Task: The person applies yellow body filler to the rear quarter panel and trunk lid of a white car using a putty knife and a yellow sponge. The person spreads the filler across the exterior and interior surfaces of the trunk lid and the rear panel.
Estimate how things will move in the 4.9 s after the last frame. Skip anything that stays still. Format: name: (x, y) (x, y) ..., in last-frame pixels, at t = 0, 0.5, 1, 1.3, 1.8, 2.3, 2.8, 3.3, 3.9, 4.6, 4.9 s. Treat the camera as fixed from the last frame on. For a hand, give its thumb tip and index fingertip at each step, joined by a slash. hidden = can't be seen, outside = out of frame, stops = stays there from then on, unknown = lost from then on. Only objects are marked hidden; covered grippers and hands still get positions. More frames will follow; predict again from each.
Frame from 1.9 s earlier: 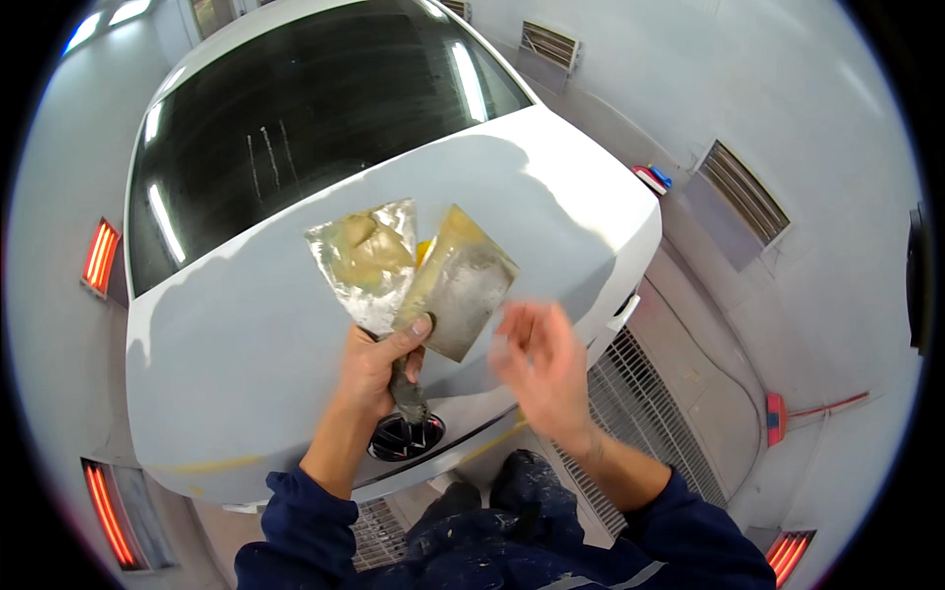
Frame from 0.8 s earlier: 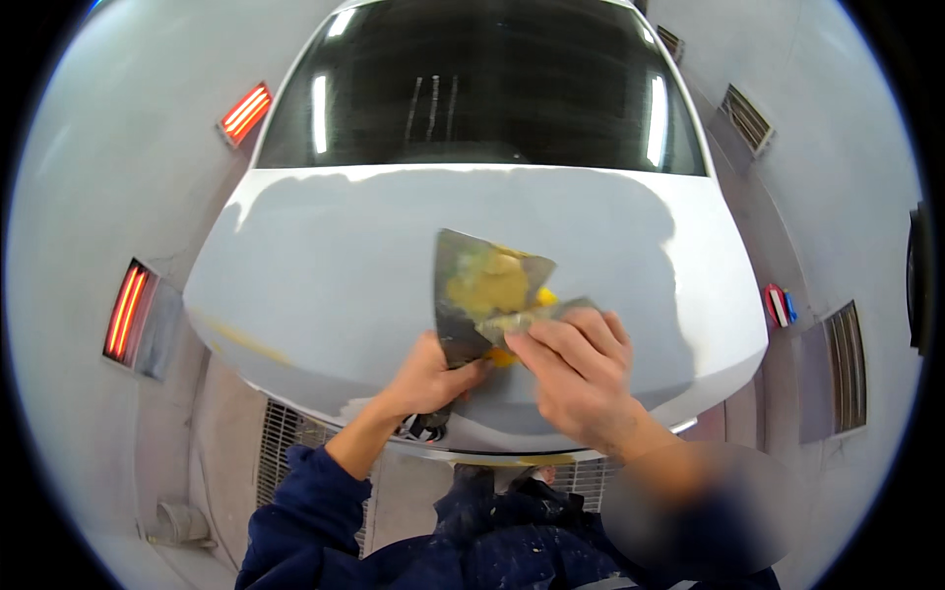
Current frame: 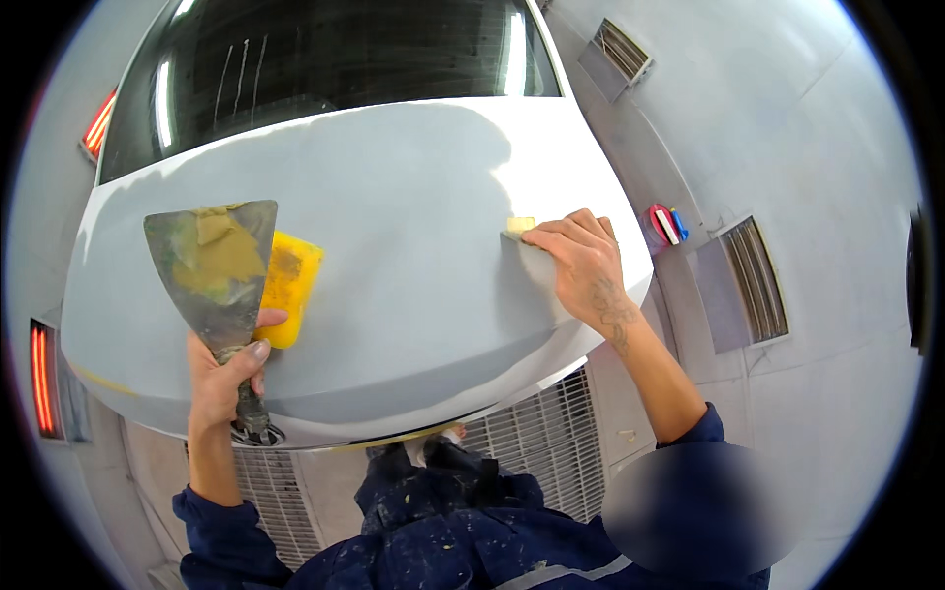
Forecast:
wide putty knife with handle: (219, 292) (215, 289) (216, 289) (217, 290) (213, 288) (212, 284) (210, 291) (218, 300) (190, 276) (193, 286) (195, 291)
rectangular metal spreader: (546, 235) (547, 237) (575, 321) (563, 225) (576, 304) (551, 222) (584, 347) (604, 165) (570, 165) (557, 174) (581, 178)
yellow plastic spreader: (288, 289) (284, 289) (285, 290) (287, 287) (281, 289) (280, 282) (279, 290) (294, 302) (251, 284) (260, 293) (265, 294)
left hand: (258, 348)/(268, 319) (255, 349)/(261, 318) (258, 349)/(265, 321) (257, 347)/(265, 318) (252, 350)/(258, 320) (252, 346)/(258, 314) (253, 351)/(257, 319) (259, 360)/(253, 322) (226, 345)/(227, 311) (234, 355)/(235, 323) (237, 356)/(237, 324)
right hand: (562, 245)/(535, 236) (566, 246)/(539, 240) (588, 340)/(565, 329) (579, 241)/(555, 230) (584, 331)/(562, 317) (564, 240)/(544, 228) (600, 363)/(578, 350) (609, 178)/(593, 165) (580, 170)/(564, 165) (570, 170)/(554, 169) (591, 183)/(575, 177)

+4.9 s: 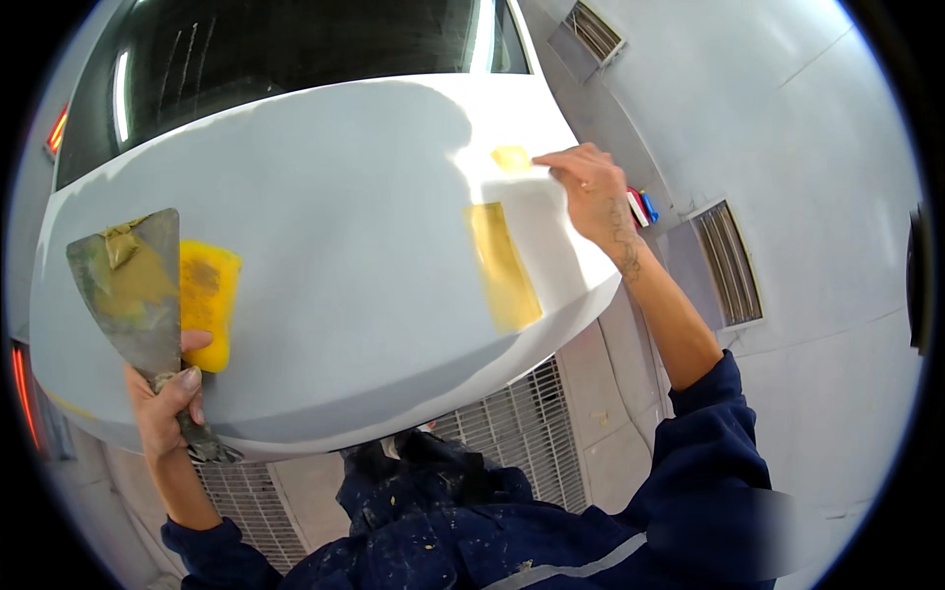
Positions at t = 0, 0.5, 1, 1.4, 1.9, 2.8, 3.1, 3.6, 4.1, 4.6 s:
wide putty knife with handle: (137, 307) (142, 308) (143, 308) (148, 311) (151, 313) (172, 313) (196, 292) (190, 303) (175, 305) (174, 308)
rectangular metal spreader: (549, 162) (522, 171) (523, 162) (568, 142) (483, 136) (521, 126) (285, 252) (289, 262) (471, 153) (475, 157)
yellow plastic spreader: (208, 304) (213, 305) (214, 305) (217, 306) (222, 309) (241, 311) (249, 321) (248, 312) (243, 303) (243, 302)
left hand: (185, 375)/(183, 339) (189, 378)/(188, 344) (191, 377)/(192, 343) (195, 378)/(194, 343) (199, 383)/(202, 349) (215, 384)/(215, 339) (231, 369)/(239, 329) (233, 374)/(238, 331) (216, 374)/(216, 331) (217, 374)/(222, 335)
right hand: (560, 167)/(542, 161) (539, 179)/(518, 172) (539, 161)/(521, 154) (561, 164)/(545, 151) (499, 144)/(479, 136) (542, 151)/(516, 121) (294, 310)/(249, 286) (299, 307)/(262, 280) (491, 156)/(468, 151) (493, 155)/(472, 154)

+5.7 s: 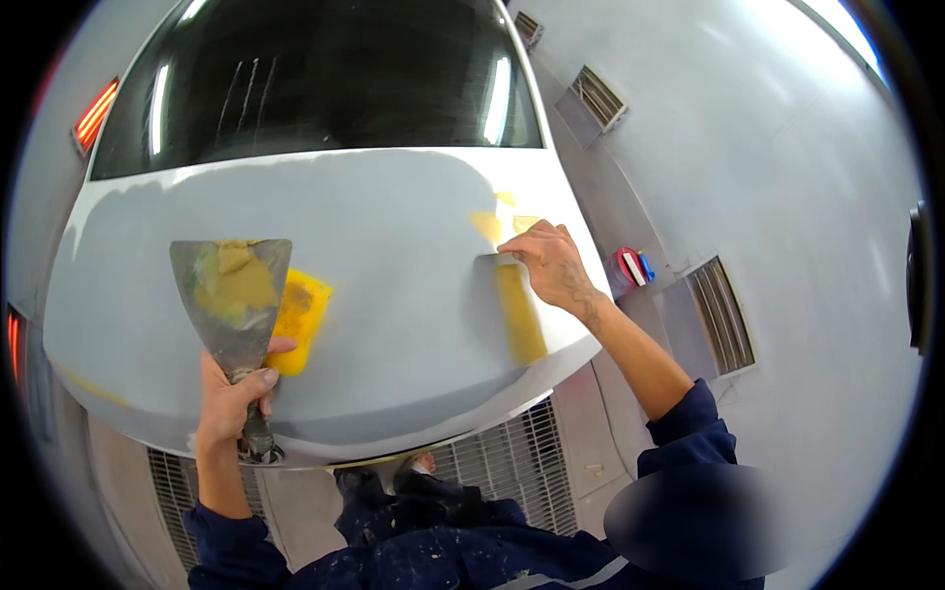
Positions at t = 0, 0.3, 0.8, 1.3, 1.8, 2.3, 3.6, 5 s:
wide putty knife with handle: (233, 313) (214, 296) (201, 269) (162, 213) hidden (52, 310) hidden hidden
rectangular metal spreader: (511, 258) (663, 300) (509, 482) (505, 485) (510, 479) (500, 469) (304, 472) (263, 461)
yellow plastic spreader: (300, 320) (277, 308) (263, 279) (239, 208) (49, 340) (85, 306) hidden hidden
white and gray primed trunk lid: (328, 302) (328, 302) (328, 302) (328, 302) (328, 302) (328, 302) (195, 217) (188, 213)
left hand: (266, 378)/(273, 346) (246, 366)/(254, 335) (228, 334)/(251, 297) (200, 261)/(238, 212) (56, 395)/(58, 342) (77, 349)/(89, 311) unknown
right hand: (528, 246)/(509, 243) (667, 306)/(665, 287) (516, 486)/(512, 482) (500, 481)/(507, 476) (501, 474)/(509, 463) (491, 465)/(497, 415) (321, 461)/(320, 455) (269, 437)/(264, 435)

